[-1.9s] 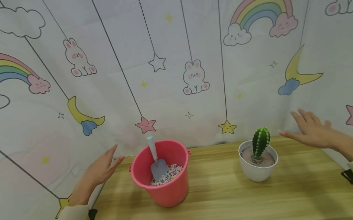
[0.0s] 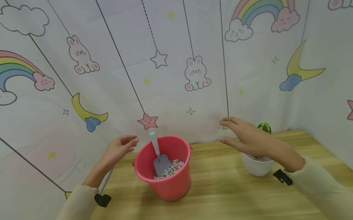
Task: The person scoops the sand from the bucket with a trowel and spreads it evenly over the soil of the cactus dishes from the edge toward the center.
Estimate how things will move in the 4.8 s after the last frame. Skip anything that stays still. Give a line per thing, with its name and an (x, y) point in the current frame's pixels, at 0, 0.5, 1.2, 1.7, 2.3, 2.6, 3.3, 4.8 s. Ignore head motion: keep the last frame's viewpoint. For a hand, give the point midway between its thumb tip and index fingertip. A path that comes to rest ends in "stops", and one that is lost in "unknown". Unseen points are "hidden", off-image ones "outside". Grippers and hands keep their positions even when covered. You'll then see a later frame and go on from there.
light blue plastic trowel: (159, 156) (159, 156) (159, 156) (159, 156) (159, 156) (159, 156) (160, 156) (169, 148)
left hand: (136, 138) (140, 133) (148, 134) (152, 133) (152, 136) (154, 136) (154, 137) (165, 130)
right hand: (216, 131) (200, 140) (178, 150) (173, 150) stops

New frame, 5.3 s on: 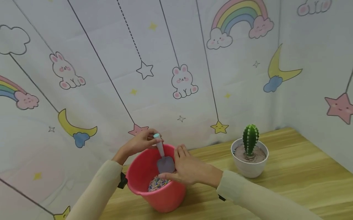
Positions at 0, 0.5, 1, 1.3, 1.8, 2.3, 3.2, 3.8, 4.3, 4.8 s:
light blue plastic trowel: (163, 157) (164, 158) (164, 159) (165, 160) (165, 162) (166, 164) (166, 166) (166, 166) (166, 168) (165, 171)
left hand: (158, 140) (160, 142) (160, 144) (164, 144) (164, 147) (166, 148) (165, 149) (165, 150) stops

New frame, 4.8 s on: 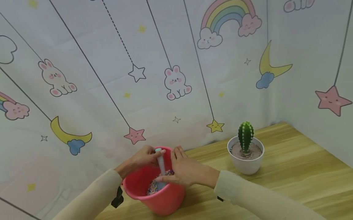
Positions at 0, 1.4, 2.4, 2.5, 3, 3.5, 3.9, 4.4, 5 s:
light blue plastic trowel: (163, 173) (155, 173) (148, 172) (147, 172) (143, 168) (138, 164) (134, 164) stops
left hand: (163, 154) (151, 152) (140, 152) (139, 151) (130, 148) (122, 147) (116, 148) stops

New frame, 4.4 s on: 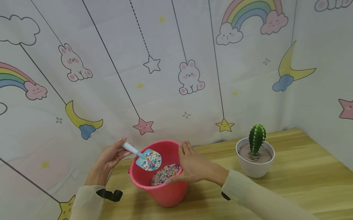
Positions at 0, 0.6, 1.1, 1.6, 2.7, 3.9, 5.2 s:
light blue plastic trowel: (142, 155) (142, 154) (145, 152) (154, 149) (178, 138) (209, 135) (224, 134)
left hand: (126, 138) (125, 136) (126, 135) (135, 132) (159, 121) (188, 118) (202, 119)

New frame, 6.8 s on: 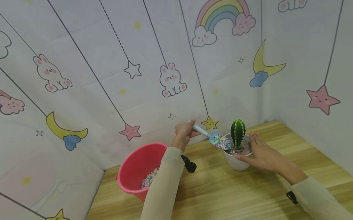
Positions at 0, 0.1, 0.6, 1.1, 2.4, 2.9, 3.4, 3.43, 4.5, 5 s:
left hand: (191, 122) (191, 122) (191, 122) (192, 121) (192, 118) (193, 117) (194, 115) (194, 115) (200, 113) (207, 113)

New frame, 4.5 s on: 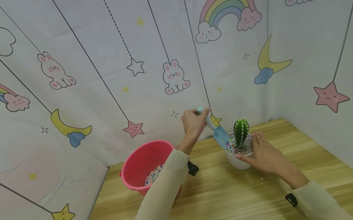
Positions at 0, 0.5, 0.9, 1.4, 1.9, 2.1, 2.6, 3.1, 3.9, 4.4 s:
light blue plastic trowel: (216, 130) (219, 131) (216, 129) (207, 130) (191, 132) (183, 135) (159, 140) (144, 143) (139, 148) (141, 149)
left hand: (204, 111) (211, 111) (208, 109) (194, 106) (177, 108) (169, 111) (141, 116) (125, 122) (123, 129) (130, 130)

